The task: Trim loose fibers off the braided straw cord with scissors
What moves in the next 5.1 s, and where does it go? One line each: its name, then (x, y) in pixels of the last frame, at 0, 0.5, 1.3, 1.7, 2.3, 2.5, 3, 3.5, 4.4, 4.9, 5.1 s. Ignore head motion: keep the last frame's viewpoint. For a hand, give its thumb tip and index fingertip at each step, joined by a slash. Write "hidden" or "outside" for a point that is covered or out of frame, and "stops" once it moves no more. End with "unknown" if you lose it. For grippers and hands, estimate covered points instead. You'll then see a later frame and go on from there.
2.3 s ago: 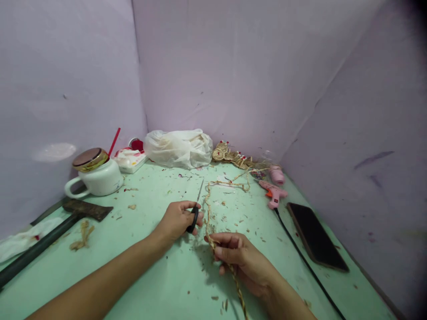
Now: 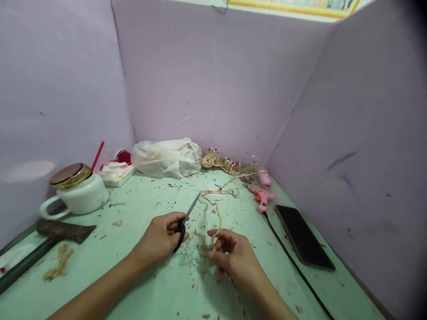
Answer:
black-handled scissors: (186, 217) (197, 181) (185, 178) (185, 178) (180, 180) (187, 208) (190, 238) (189, 237) (188, 230) (190, 232) (191, 236)
braided straw cord: (219, 228) (203, 235) (203, 226) (203, 229) (213, 221) (216, 220) (215, 225) (215, 224) (214, 224) (219, 224) (214, 224)
left hand: (187, 234)/(190, 224) (202, 182)/(203, 187) (190, 186)/(187, 176) (191, 185)/(188, 177) (187, 183)/(183, 178) (185, 218)/(189, 208) (178, 252)/(188, 231) (175, 252)/(189, 232) (175, 246)/(188, 229) (178, 248)/(189, 230) (178, 251)/(191, 229)
right hand: (207, 255)/(206, 236) (204, 280)/(197, 274) (202, 243)/(198, 239) (200, 246)/(196, 236) (213, 230)/(213, 228) (217, 229)/(216, 225) (215, 230)/(213, 224) (218, 232)/(212, 224) (221, 246)/(212, 224) (217, 225)/(214, 228) (213, 230)/(208, 226)

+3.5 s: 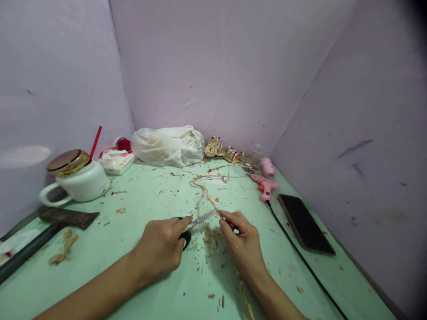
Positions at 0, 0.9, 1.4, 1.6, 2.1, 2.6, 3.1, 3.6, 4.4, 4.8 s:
black-handled scissors: (193, 225) (192, 218) (194, 219) (195, 224) (196, 222) (196, 224) (187, 211) (192, 218) (194, 227) (194, 229)
braided straw cord: (219, 212) (218, 212) (223, 212) (219, 212) (210, 223) (210, 225) (210, 219) (212, 216) (207, 229) (207, 231)
left hand: (179, 238)/(193, 220) (179, 233)/(191, 217) (182, 235)/(192, 218) (182, 238)/(195, 217) (182, 236)/(197, 214) (178, 237)/(198, 219) (175, 225)/(190, 213) (176, 233)/(192, 213) (174, 241)/(195, 219) (173, 243)/(195, 224)
right hand: (223, 220)/(216, 212) (225, 233)/(216, 212) (222, 213)/(218, 216) (218, 218)/(211, 214) (213, 228)/(202, 224) (213, 231)/(202, 230) (215, 234)/(207, 222) (216, 220)/(211, 222) (211, 232)/(202, 226) (210, 234)/(201, 229)

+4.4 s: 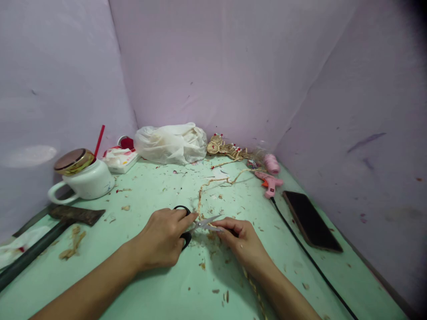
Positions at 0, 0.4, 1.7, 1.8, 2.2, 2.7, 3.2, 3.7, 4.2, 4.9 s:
black-handled scissors: (198, 224) (197, 226) (197, 198) (200, 192) (167, 182) (161, 187) stops
braided straw cord: (211, 226) (211, 228) (209, 220) (212, 219) (220, 212) (211, 220) (210, 219) (203, 219) (208, 220) (215, 214)
left hand: (178, 237)/(199, 216) (178, 239)/(199, 221) (209, 206)/(203, 196) (209, 202)/(204, 190) (169, 194)/(167, 195) (214, 207)/(206, 215) (211, 202)/(210, 209) (203, 195)/(201, 200) (210, 202)/(204, 205) (159, 195)/(159, 190)
right hand: (214, 228)/(206, 223) (214, 230)/(205, 226) (217, 233)/(214, 229) (217, 231)/(214, 225) (223, 222)/(220, 215) (212, 226)/(206, 225) (212, 226)/(210, 232) (209, 231)/(205, 233) (207, 233)/(207, 235) (215, 221)/(213, 224)

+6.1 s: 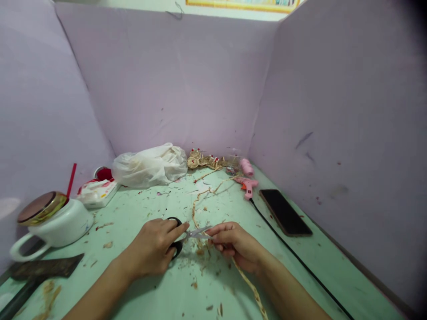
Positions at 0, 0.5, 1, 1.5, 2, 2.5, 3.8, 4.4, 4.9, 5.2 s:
black-handled scissors: (188, 235) (187, 236) (176, 212) (182, 219) (189, 231) (188, 231) (193, 233) (183, 216) (193, 228) (192, 228)
braided straw cord: (204, 233) (204, 232) (203, 230) (205, 222) (206, 223) (204, 224) (201, 227) (208, 222) (207, 224) (204, 225)
left hand: (169, 245)/(188, 228) (169, 243)/(191, 233) (180, 227)/(181, 215) (174, 232)/(184, 219) (173, 244)/(187, 226) (168, 245)/(187, 226) (176, 247)/(193, 229) (177, 232)/(186, 220) (178, 243)/(192, 221) (176, 242)/(190, 218)
right hand: (213, 242)/(206, 236) (216, 241)/(207, 235) (216, 251)/(198, 233) (205, 227)/(203, 228) (213, 230)/(208, 227) (211, 231)/(209, 230) (207, 236)/(207, 235) (211, 224)/(208, 224) (209, 227)/(205, 224) (206, 226)/(201, 228)

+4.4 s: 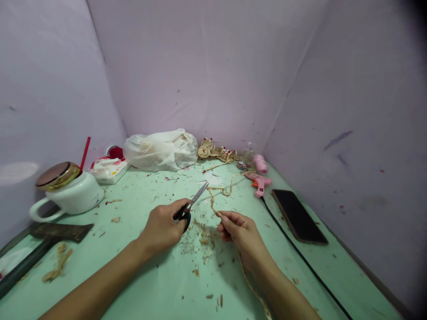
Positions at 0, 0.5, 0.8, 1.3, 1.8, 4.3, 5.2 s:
black-handled scissors: (190, 204) (200, 217) (199, 216) (198, 219) (197, 222) (155, 197) (152, 204)
braided straw cord: (216, 213) (216, 215) (213, 216) (212, 223) (212, 225) (205, 225) (224, 200)
left hand: (183, 218)/(193, 207) (183, 229)/(199, 209) (181, 227)/(198, 206) (178, 228)/(200, 209) (178, 231)/(200, 212) (159, 209)/(160, 210) (264, 136)/(263, 139)
right hand: (219, 216)/(216, 215) (219, 218)/(214, 215) (216, 217)/(209, 218) (216, 221)/(205, 227) (217, 223)/(205, 227) (206, 244)/(203, 237) (200, 243)/(202, 232)

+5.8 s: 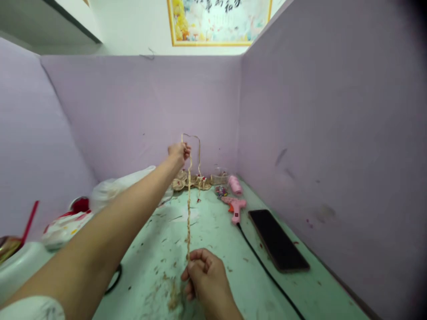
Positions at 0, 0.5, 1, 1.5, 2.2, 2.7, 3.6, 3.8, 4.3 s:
black-handled scissors: (117, 274) (117, 274) (117, 274) (117, 274) (117, 274) (117, 274) (121, 268) (131, 264) (166, 279)
braided straw cord: (189, 224) (174, 247) (167, 275) (165, 281) (159, 271) (160, 269) (175, 266) (176, 266) (179, 262)
right hand: (183, 261)/(189, 260) (167, 279)/(174, 286) (163, 303)/(166, 303) (155, 302)/(166, 309) (166, 298)/(173, 305) (155, 296)/(158, 295) (172, 278)/(174, 278) (173, 277)/(174, 275) (178, 269)/(181, 261)

